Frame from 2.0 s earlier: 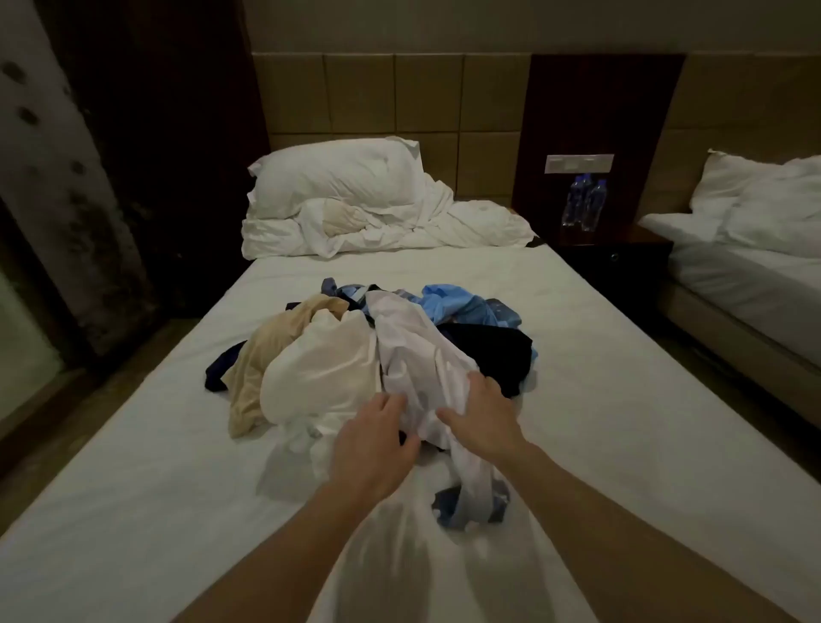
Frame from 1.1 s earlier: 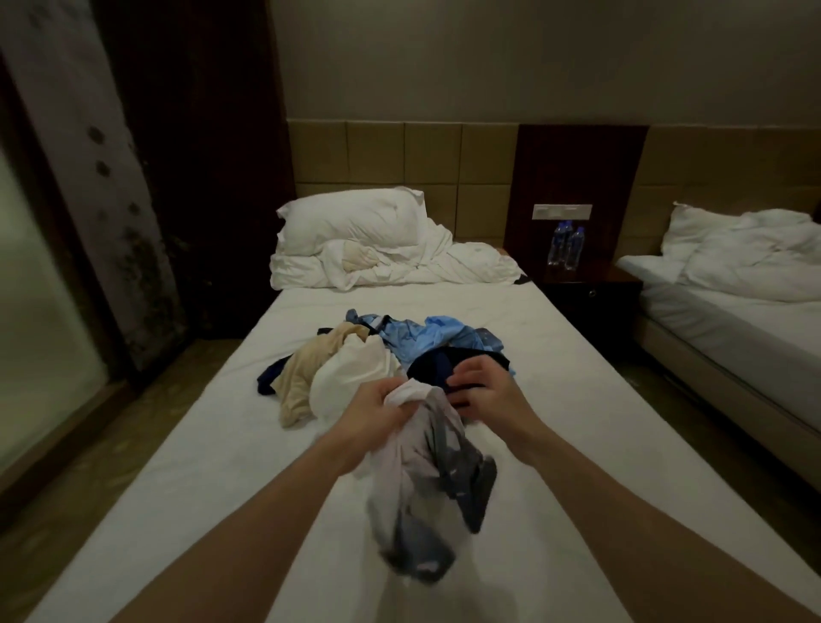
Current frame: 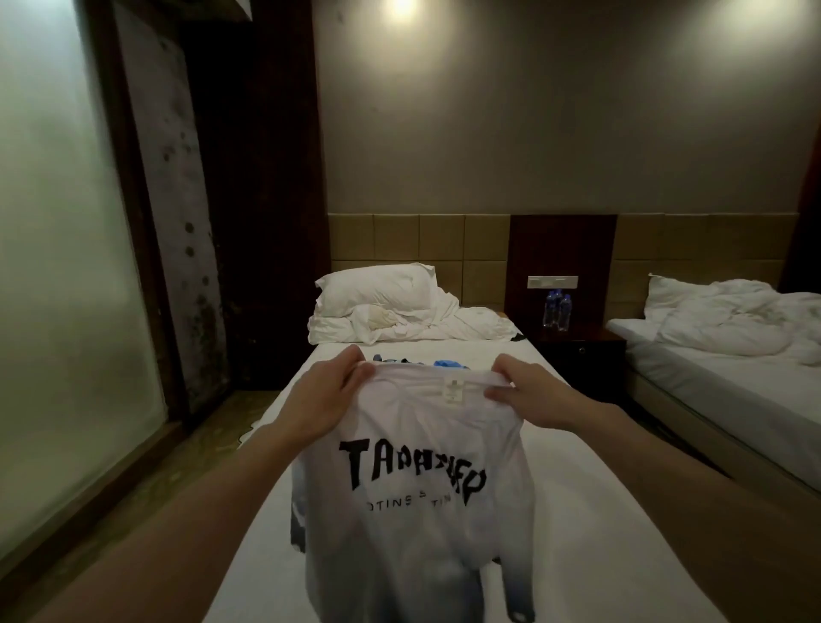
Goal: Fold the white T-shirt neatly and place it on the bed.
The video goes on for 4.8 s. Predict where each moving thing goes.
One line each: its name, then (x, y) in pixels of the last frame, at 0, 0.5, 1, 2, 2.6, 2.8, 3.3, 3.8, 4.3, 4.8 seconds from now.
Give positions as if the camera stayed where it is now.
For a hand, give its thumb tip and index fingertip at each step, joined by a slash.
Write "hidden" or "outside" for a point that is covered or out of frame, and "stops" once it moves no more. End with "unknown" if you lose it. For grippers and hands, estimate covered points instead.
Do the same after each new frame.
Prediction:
white-to-navy gradient printed T-shirt: (413, 507) (431, 513) (438, 490) (456, 534) (458, 556) (458, 553) (465, 541) (450, 575) (457, 604) (463, 587)
left hand: (372, 362)/(363, 376) (324, 371)/(333, 372) (320, 284)/(324, 289) (401, 436)/(399, 439) (363, 481)/(358, 488) (342, 463)/(335, 470) (417, 440)/(417, 446) (399, 521)/(390, 506) (369, 612)/(346, 610) (439, 608)/outside
right hand: (482, 388)/(492, 385) (509, 371)/(504, 363) (545, 258)/(536, 265) (479, 422)/(482, 433) (521, 487)/(529, 486) (538, 489)/(555, 496) (510, 430)/(513, 449) (458, 506)/(462, 488) (553, 613)/(572, 606) outside

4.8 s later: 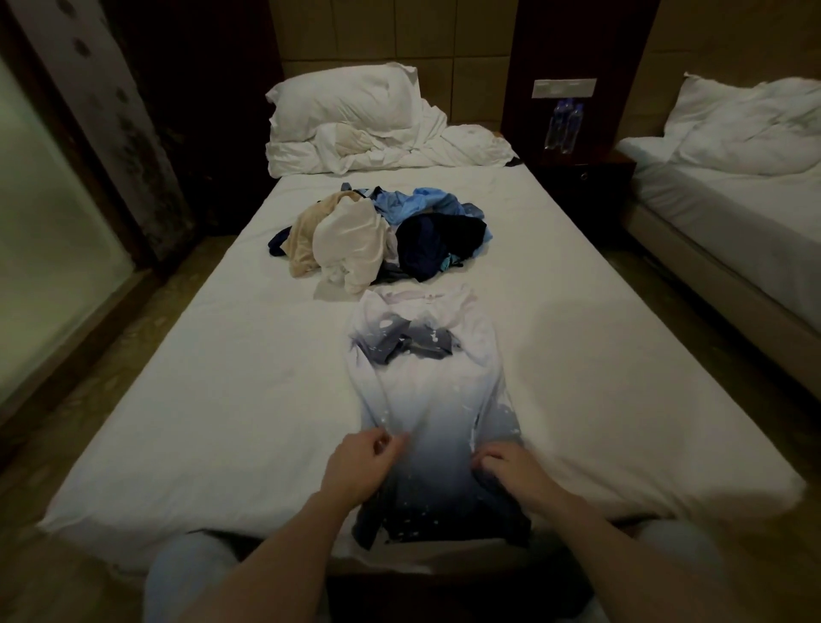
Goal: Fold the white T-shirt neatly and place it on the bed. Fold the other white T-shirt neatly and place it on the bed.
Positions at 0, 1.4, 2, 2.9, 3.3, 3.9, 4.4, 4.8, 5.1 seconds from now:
white-to-navy gradient printed T-shirt: (432, 411) (428, 353) (427, 365) (268, 401) (307, 420) (303, 406) stops
white "I'M OK" T-shirt: (349, 241) (349, 241) (349, 241) (349, 241) (349, 241) (349, 241) (356, 233) (379, 259) (400, 302)
left hand: (406, 432)/(392, 457) (358, 293)/(364, 293) (367, 292)/(368, 295) (157, 326)/(147, 321) (263, 362)/(257, 336) (320, 286)/(313, 267) (336, 237)/(336, 241) (343, 204)/(344, 208) (356, 243)/(357, 258)
right hand: (482, 470)/(475, 478) (472, 273)/(471, 283) (448, 288)/(456, 293) (301, 314)/(308, 319) (312, 361)/(320, 335) (357, 268)/(364, 245) (377, 240)/(378, 251) (397, 185)/(399, 206) (387, 172)/(414, 199)

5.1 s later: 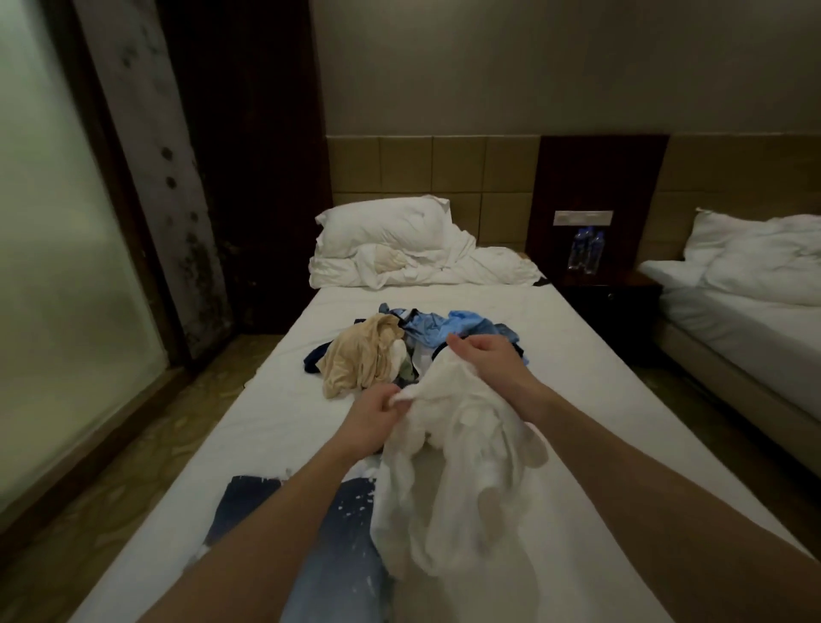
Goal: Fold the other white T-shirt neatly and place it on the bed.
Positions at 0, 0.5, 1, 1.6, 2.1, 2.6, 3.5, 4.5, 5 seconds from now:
white "I'M OK" T-shirt: (452, 462) (461, 504) (464, 504) (443, 486) (483, 509) (459, 470) (592, 461) (502, 503) (490, 518)
left hand: (408, 396)/(407, 410) (417, 433)/(413, 391) (474, 386)/(478, 359) (437, 440)/(415, 335) (416, 461)/(417, 435) (383, 384)/(380, 377) outside/(363, 14) (451, 410)/(447, 407) (389, 416)/(386, 409)
right hand: (447, 333)/(473, 361) (543, 392)/(533, 386) (453, 378)/(467, 348) (461, 395)/(447, 393) (514, 390)/(498, 373) (569, 339)/(584, 337) outside (533, 409)/(530, 407) (568, 426)/(574, 420)

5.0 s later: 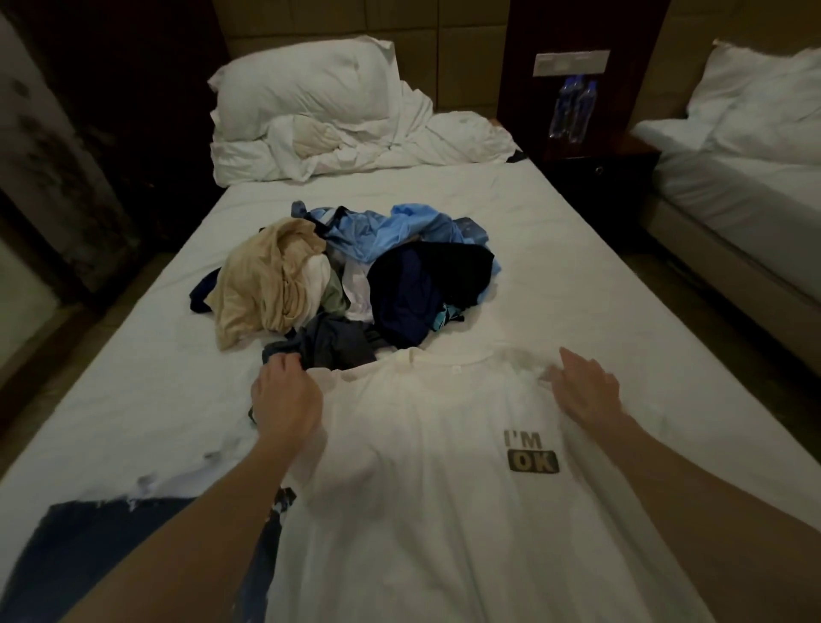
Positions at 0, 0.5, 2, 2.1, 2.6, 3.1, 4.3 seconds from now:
white "I'M OK" T-shirt: (449, 501) (450, 521) outside outside outside outside (449, 462)
left hand: (298, 379)/(294, 368) (274, 402)/(267, 423) outside outside outside outside (381, 374)/(358, 367)
right hand: (556, 367)/(562, 354) (575, 399)/(592, 404) outside outside outside outside (491, 373)/(520, 369)

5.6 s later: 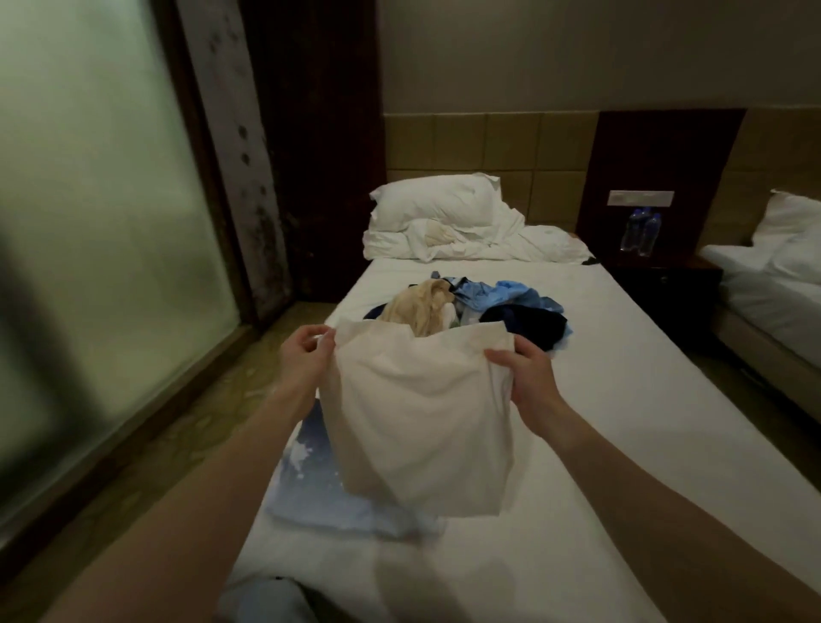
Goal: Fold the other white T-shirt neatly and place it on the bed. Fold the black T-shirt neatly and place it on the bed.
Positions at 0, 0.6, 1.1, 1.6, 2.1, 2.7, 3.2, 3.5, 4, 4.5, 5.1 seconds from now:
white "I'M OK" T-shirt: (417, 417) (372, 479) (374, 484) (359, 453) stops
black T-shirt: (446, 374) (446, 374) (446, 374) (452, 368) (473, 380) (546, 391) (515, 432) (492, 423) (496, 411) (503, 416) (474, 410)
left hand: (332, 330)/(334, 332) (338, 388)/(328, 382) (393, 422)/(388, 404) (426, 393)/(426, 377) (477, 336)/(481, 341) (524, 390)/(524, 379) (488, 295)/(506, 308) (497, 316)/(484, 321) (454, 316)/(459, 331) (514, 324)/(516, 287) (437, 290)/(420, 290)
right hand: (485, 357)/(484, 341) (415, 415)/(436, 393) (438, 429)/(438, 409) (481, 367)/(478, 373) (485, 367)/(494, 348) (559, 330)/(542, 330) (524, 382)/(534, 346) (539, 366)/(526, 355) (587, 332)/(570, 324) (522, 303)/(510, 311) (512, 363)/(492, 367)

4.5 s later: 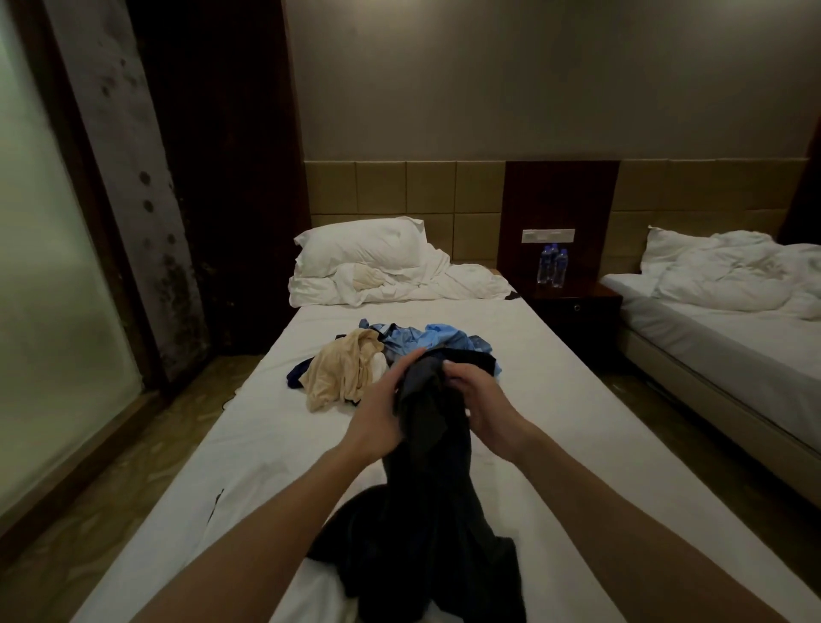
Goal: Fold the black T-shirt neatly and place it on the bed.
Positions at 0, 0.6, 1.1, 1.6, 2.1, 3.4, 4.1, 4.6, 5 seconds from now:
black T-shirt: (430, 501) (399, 494) (413, 510) (423, 487) (450, 465) (460, 458) (457, 505) (463, 505) (479, 504)
left hand: (431, 394)/(430, 352) (347, 360)/(330, 361) (409, 406)/(414, 411) (364, 373)/(358, 384) (322, 330)/(323, 344) (399, 357)/(389, 364) (385, 421)/(375, 430) (363, 418)/(354, 427) (429, 421)/(429, 429)
right hand: (439, 369)/(428, 377) (435, 432)/(414, 440) (433, 457)/(425, 423) (500, 404)/(492, 409) (591, 321)/(568, 315) (508, 356)/(507, 364) (498, 418)/(510, 421) (539, 463)/(548, 464) (534, 444)/(539, 451)

